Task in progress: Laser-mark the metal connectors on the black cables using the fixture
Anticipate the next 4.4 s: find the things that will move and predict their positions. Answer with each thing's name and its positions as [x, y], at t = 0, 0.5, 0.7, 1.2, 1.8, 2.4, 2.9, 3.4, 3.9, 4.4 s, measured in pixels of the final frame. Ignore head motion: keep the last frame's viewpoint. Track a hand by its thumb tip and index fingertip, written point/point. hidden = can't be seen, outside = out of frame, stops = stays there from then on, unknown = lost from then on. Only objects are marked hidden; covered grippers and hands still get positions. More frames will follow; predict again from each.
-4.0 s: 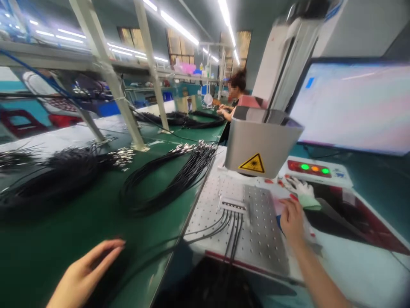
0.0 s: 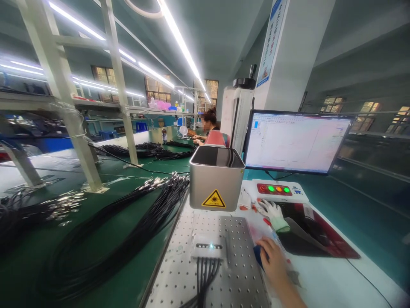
slotted metal fixture base: [209, 252] [209, 252] [209, 252] [209, 252] [199, 253] outside outside outside outside outside
metal fixture cover plate: [209, 246] [209, 246] [209, 246] [209, 246] [199, 248] outside outside outside outside outside
bunch of black cables with metal connectors: [202, 287] [202, 287] [202, 287] [202, 287] outside hidden hidden hidden hidden hidden
right hand: [262, 248]/[256, 244] [264, 246]/[257, 243] [264, 246]/[258, 244] [227, 255]/[224, 233] [210, 259]/[210, 241] outside outside outside outside outside

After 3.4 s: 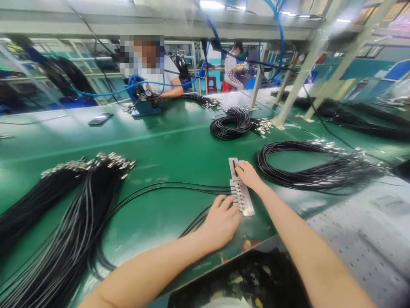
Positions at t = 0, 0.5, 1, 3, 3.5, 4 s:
bunch of black cables with metal connectors: [163, 187] [162, 187] [171, 219] outside hidden hidden
left hand: [238, 218]/[236, 220] [219, 197]/[217, 187] [228, 194]/[217, 193] [35, 149]/[38, 159] unknown
right hand: [237, 168]/[233, 164] [246, 218]/[240, 178] [245, 216]/[240, 179] [252, 205]/[243, 175] [247, 216]/[241, 179] [265, 162]/[266, 162]

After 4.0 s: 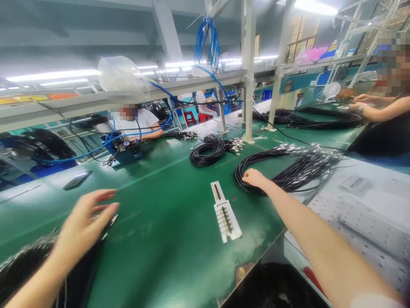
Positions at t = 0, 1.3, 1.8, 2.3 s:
bunch of black cables with metal connectors: hidden [296, 143] [241, 233] [225, 252]
right hand: [241, 177]/[244, 177] [290, 107]/[284, 107] [254, 259]/[259, 257] [264, 240]/[253, 220]

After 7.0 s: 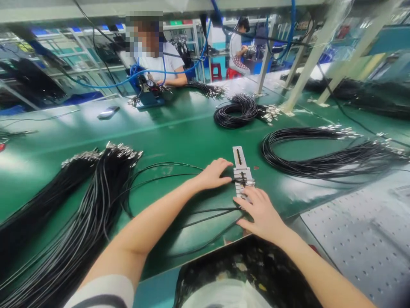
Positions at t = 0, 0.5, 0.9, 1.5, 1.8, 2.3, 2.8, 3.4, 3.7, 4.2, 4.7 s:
slotted metal fixture base: [244, 183] [244, 183] [251, 185] stops
bunch of black cables with metal connectors: [163, 198] [169, 201] [170, 197] [170, 195] [171, 193] [176, 192] [174, 195] [170, 192] [171, 192] [175, 189] [171, 189]
left hand: [232, 180]/[234, 167] [231, 177]/[231, 180] [223, 174]/[223, 178] [225, 180]/[239, 176] [224, 178]/[237, 176] [225, 180]/[239, 176] [229, 182]/[240, 176] [232, 180]/[229, 185] [231, 182]/[229, 187] [232, 184]/[243, 182] [233, 188]/[238, 188]
right hand: [238, 217]/[235, 200] [253, 208]/[247, 201] [259, 180]/[251, 174] [259, 180]/[248, 174] [259, 181]/[248, 174] [258, 182]/[248, 174] [258, 181]/[248, 175] [264, 184]/[255, 174] [263, 187]/[250, 177] [261, 185]/[250, 178] [266, 184]/[253, 177]

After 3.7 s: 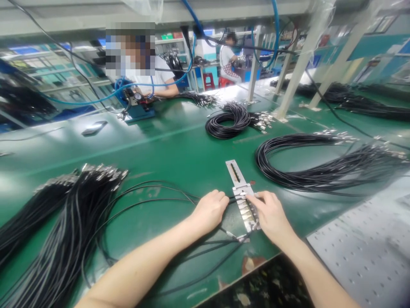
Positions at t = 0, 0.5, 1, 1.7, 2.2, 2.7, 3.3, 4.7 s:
bunch of black cables with metal connectors: [154, 222] [158, 219] [153, 221] [158, 220] [160, 219] [161, 220] [156, 231] [159, 233]
left hand: [225, 203]/[224, 209] [226, 205]/[238, 201] [227, 212]/[233, 210] [229, 205]/[229, 207] [229, 206]/[231, 207] [229, 211]/[239, 204] [221, 231]/[220, 236] [244, 243]/[238, 232]
right hand: [262, 206]/[246, 195] [259, 204]/[246, 196] [265, 204]/[249, 196] [272, 220]/[255, 202] [264, 215]/[247, 205] [260, 211]/[246, 205] [272, 222]/[260, 229] [273, 220]/[254, 209]

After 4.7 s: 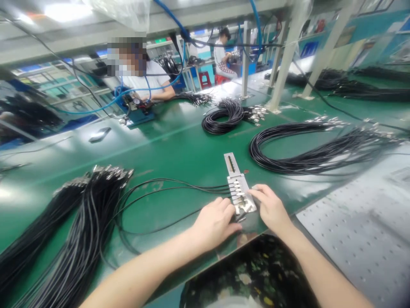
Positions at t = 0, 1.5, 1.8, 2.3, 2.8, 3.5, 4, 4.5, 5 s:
slotted metal fixture base: [242, 195] [241, 194] [242, 193] [241, 194] [242, 193] [241, 195] [241, 195] [244, 197] [386, 248]
metal fixture cover plate: [231, 163] [231, 163] [231, 163] [231, 163] [231, 163] [229, 162] [239, 186] [248, 194] [394, 245]
bunch of black cables with metal connectors: [163, 216] [163, 212] [161, 218] [164, 216] [166, 212] [156, 217] [154, 215] [160, 212] [237, 208]
left hand: [238, 221]/[233, 213] [229, 210]/[233, 205] [222, 225]/[221, 230] [220, 207]/[224, 210] [232, 211]/[238, 204] [239, 217]/[238, 209] [237, 211]/[236, 208] [234, 181]/[240, 182] [349, 225]/[362, 226]
right hand: [263, 200]/[246, 193] [260, 199]/[247, 195] [269, 208]/[252, 202] [266, 207]/[248, 201] [262, 206]/[245, 202] [225, 166]/[230, 155] [243, 186]/[241, 184] [246, 211]/[252, 210] outside

